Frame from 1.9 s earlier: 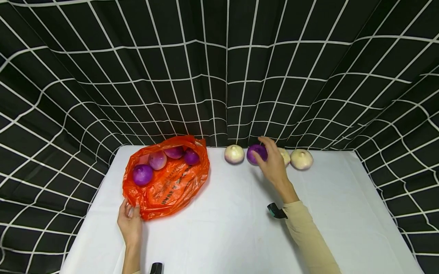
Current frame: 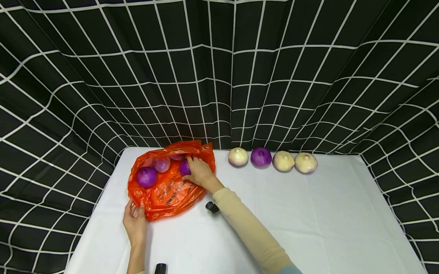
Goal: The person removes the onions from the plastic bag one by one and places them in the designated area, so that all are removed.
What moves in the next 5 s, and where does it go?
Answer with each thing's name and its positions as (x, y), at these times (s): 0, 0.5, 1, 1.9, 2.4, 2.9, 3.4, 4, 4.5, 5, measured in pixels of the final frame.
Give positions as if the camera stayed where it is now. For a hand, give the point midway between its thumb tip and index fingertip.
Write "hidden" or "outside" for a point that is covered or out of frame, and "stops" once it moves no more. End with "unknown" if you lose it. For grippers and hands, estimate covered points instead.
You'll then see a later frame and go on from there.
purple onion: (187, 167) (182, 171) (180, 174) (209, 168) (228, 171) (233, 177) (234, 177) stops
right hand: (189, 168) (185, 171) (182, 173) (211, 168) (231, 170) (236, 177) (236, 176) (235, 173) (219, 171) (207, 167)

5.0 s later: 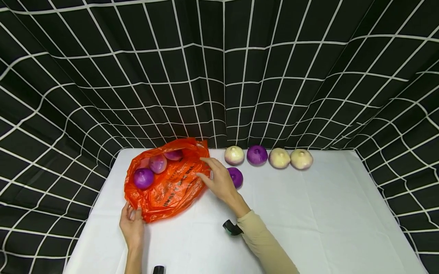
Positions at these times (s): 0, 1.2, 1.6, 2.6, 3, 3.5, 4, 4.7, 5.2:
purple onion: (143, 178) (143, 178) (143, 178) (144, 180) (149, 181) (153, 183) (159, 183) (184, 171) (216, 166)
right hand: (202, 166) (161, 179) (149, 178) (149, 180) (154, 181) (157, 183) (164, 183) (187, 171) (220, 166)

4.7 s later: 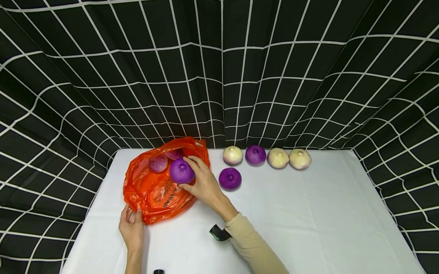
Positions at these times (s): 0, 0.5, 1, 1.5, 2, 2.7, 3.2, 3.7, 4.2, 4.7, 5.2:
purple onion: (182, 171) (214, 166) (246, 166) (256, 177) stops
purple onion: (174, 153) (174, 153) (174, 153) (174, 153) (174, 153) (174, 153) (174, 153) (174, 153) (170, 153) (171, 157) (173, 162)
right hand: (185, 172) (218, 167) (250, 167) (261, 178) (262, 179) (258, 168) (214, 166) (183, 164) (175, 156) (172, 160) (171, 164)

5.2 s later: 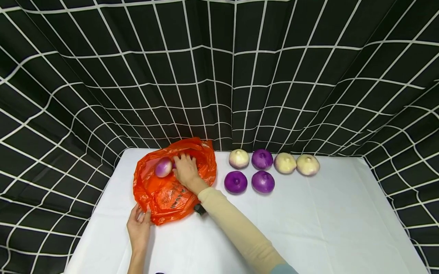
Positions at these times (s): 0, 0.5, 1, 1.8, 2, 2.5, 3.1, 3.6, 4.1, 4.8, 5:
purple onion: (179, 163) (181, 168) (181, 173) (178, 172) (179, 173) (191, 176) (219, 175) (251, 173) (288, 176) (287, 185) (287, 185)
right hand: (177, 165) (184, 169) (184, 175) (181, 173) (182, 172) (192, 177) (220, 175) (253, 172) (292, 175) (292, 184) (293, 185)

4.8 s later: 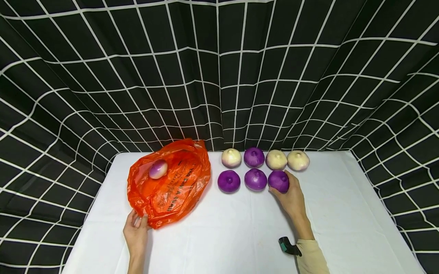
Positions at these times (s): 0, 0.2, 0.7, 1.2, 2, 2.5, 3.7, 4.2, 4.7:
white onion with purple base: (158, 169) (158, 169) (158, 169) (158, 169) (158, 169) (158, 169) hidden (166, 190) (161, 189)
right hand: (283, 180) (284, 181) (286, 175) (246, 171) (183, 175) (164, 172) (166, 182) (169, 187) (162, 191)

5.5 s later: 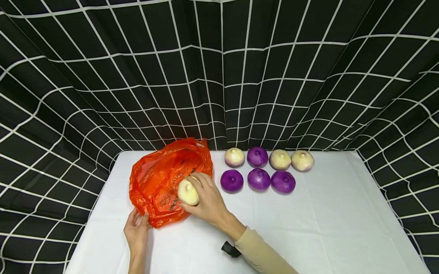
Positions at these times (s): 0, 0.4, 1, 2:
white onion with purple base: (189, 192) (224, 193) (291, 183) (308, 182)
right hand: (188, 192) (223, 193) (291, 182) (312, 181)

